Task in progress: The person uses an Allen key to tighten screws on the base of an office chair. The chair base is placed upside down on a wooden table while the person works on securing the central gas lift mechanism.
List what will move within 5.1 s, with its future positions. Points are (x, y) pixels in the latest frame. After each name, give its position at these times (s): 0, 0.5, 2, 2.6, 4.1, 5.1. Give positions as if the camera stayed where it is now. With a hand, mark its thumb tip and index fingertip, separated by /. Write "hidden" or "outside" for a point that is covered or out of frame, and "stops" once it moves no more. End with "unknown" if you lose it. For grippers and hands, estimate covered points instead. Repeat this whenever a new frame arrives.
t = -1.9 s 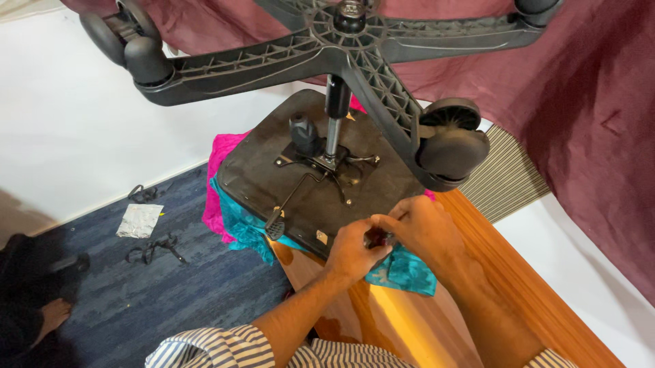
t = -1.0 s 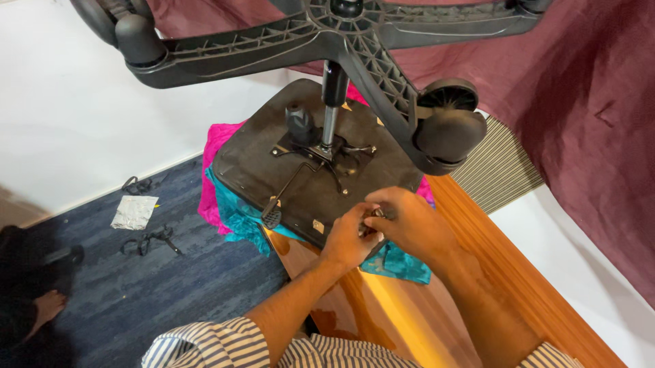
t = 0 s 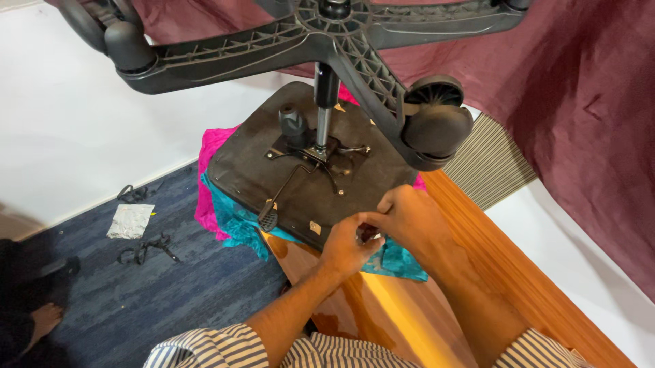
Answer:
right hand: (364, 220)/(386, 219) (372, 228)/(365, 214) (373, 222)/(371, 212) (378, 225)/(368, 213) (383, 219)/(389, 208) (373, 219)/(397, 221)

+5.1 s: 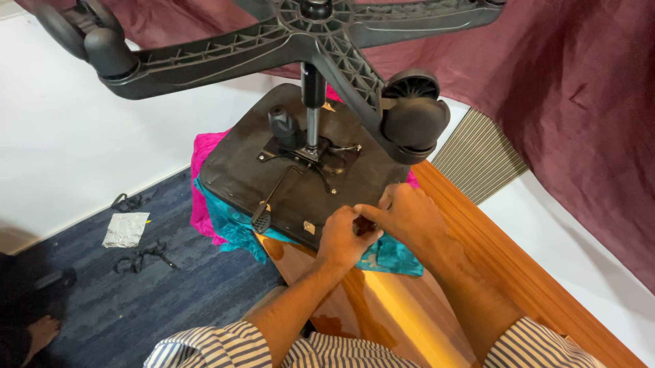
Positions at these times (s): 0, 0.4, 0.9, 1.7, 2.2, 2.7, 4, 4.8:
left hand: (378, 231)/(364, 222) (377, 231)/(369, 220) (373, 232)/(373, 217) (376, 231)/(368, 220) (375, 230)/(371, 220) (375, 229)/(370, 215) (374, 233)/(372, 208) (374, 233)/(370, 214)
right hand: (366, 215)/(390, 216) (369, 217)/(389, 216) (363, 215)/(386, 210) (363, 217)/(381, 216) (361, 211)/(385, 219) (370, 222)/(360, 208) (371, 222)/(360, 213) (367, 220)/(354, 210)

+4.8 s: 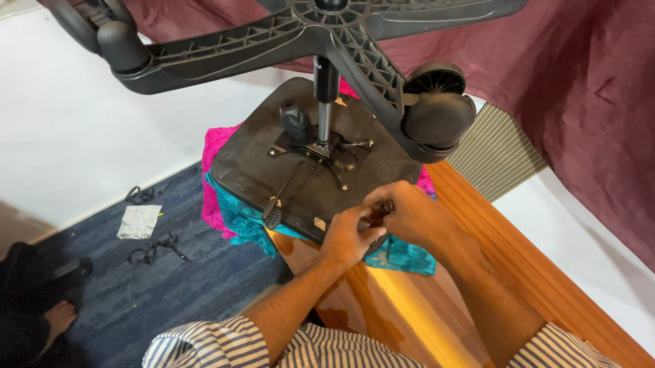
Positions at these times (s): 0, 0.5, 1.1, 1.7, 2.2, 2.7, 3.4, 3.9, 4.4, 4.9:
left hand: (385, 231)/(381, 212) (388, 234)/(382, 214) (390, 233)/(383, 213) (393, 229)/(384, 222) (390, 226)/(385, 218) (389, 228)/(386, 208) (386, 230)/(384, 218) (381, 230)/(381, 215) (370, 229)/(381, 213) (386, 232)/(387, 214)
right hand: (379, 218)/(365, 208) (376, 215)/(380, 199) (386, 220)/(378, 209) (381, 208)/(404, 227) (374, 207)/(388, 201) (376, 214)/(379, 198) (377, 215)/(398, 213) (367, 219)/(370, 198) (376, 219)/(374, 211) (375, 224)/(373, 212)

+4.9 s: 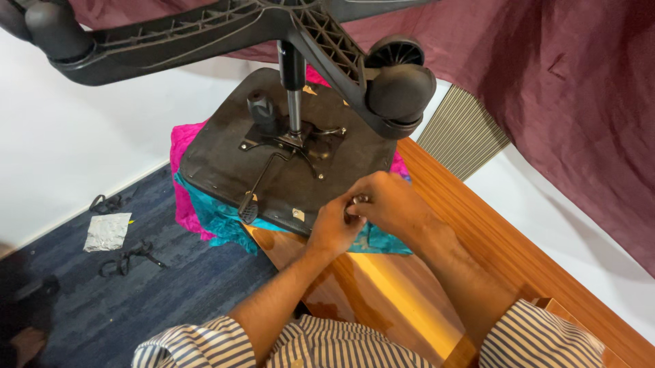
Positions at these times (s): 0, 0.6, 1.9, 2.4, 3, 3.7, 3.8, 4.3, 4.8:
small dark-handled hex key tool: (354, 208) (349, 213) (349, 218) (307, 194) (309, 194) (296, 195) (300, 193) (302, 195) (296, 182)
left hand: (363, 217)/(362, 199) (365, 218)/(358, 207) (357, 228)/(355, 216) (301, 222)/(296, 199) (299, 227)/(303, 203) (312, 202)/(311, 197) (313, 202)/(309, 197) (313, 201)/(311, 185) (303, 194)/(300, 187)
right hand: (350, 209)/(348, 198) (348, 201)/(377, 203) (344, 212)/(359, 206) (304, 195)/(314, 191) (301, 188)/(312, 186) (289, 184)/(312, 171) (292, 180)/(317, 175) (311, 187)/(317, 182) (288, 175)/(304, 170)

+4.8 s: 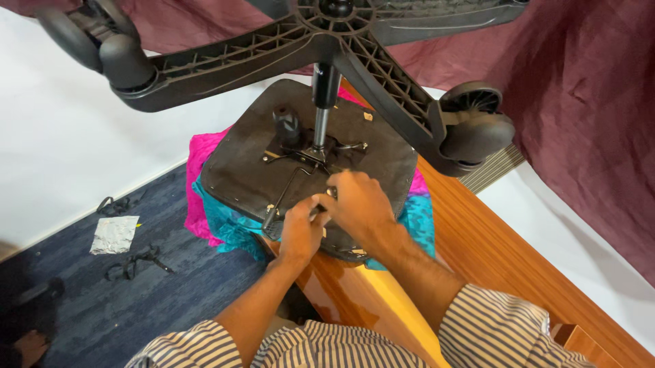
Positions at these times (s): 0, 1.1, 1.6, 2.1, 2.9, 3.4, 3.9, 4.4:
right hand: (319, 198)/(334, 193) (321, 202)/(342, 203) (318, 208)/(331, 194) (330, 213)/(319, 208) (319, 208)/(321, 184) (326, 214)/(321, 200) (321, 211)/(325, 195) (324, 207)/(333, 196)

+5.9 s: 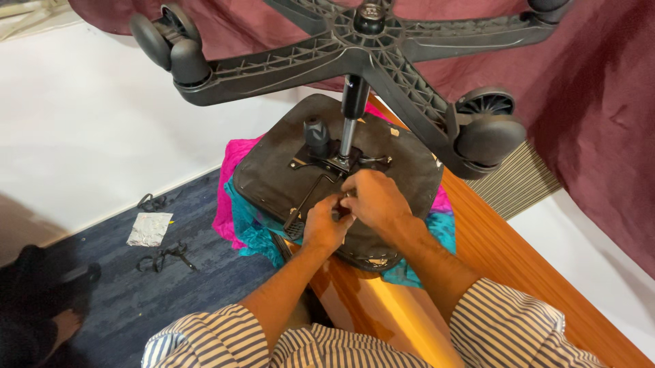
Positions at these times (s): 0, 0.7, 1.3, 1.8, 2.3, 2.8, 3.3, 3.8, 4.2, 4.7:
right hand: (342, 202)/(345, 185) (349, 209)/(338, 204) (340, 200)/(354, 199) (332, 210)/(337, 192) (343, 210)/(335, 201) (340, 202)/(354, 196) (332, 201)/(338, 184) (332, 204)/(326, 197) (330, 205)/(331, 197) (338, 203)/(354, 195)

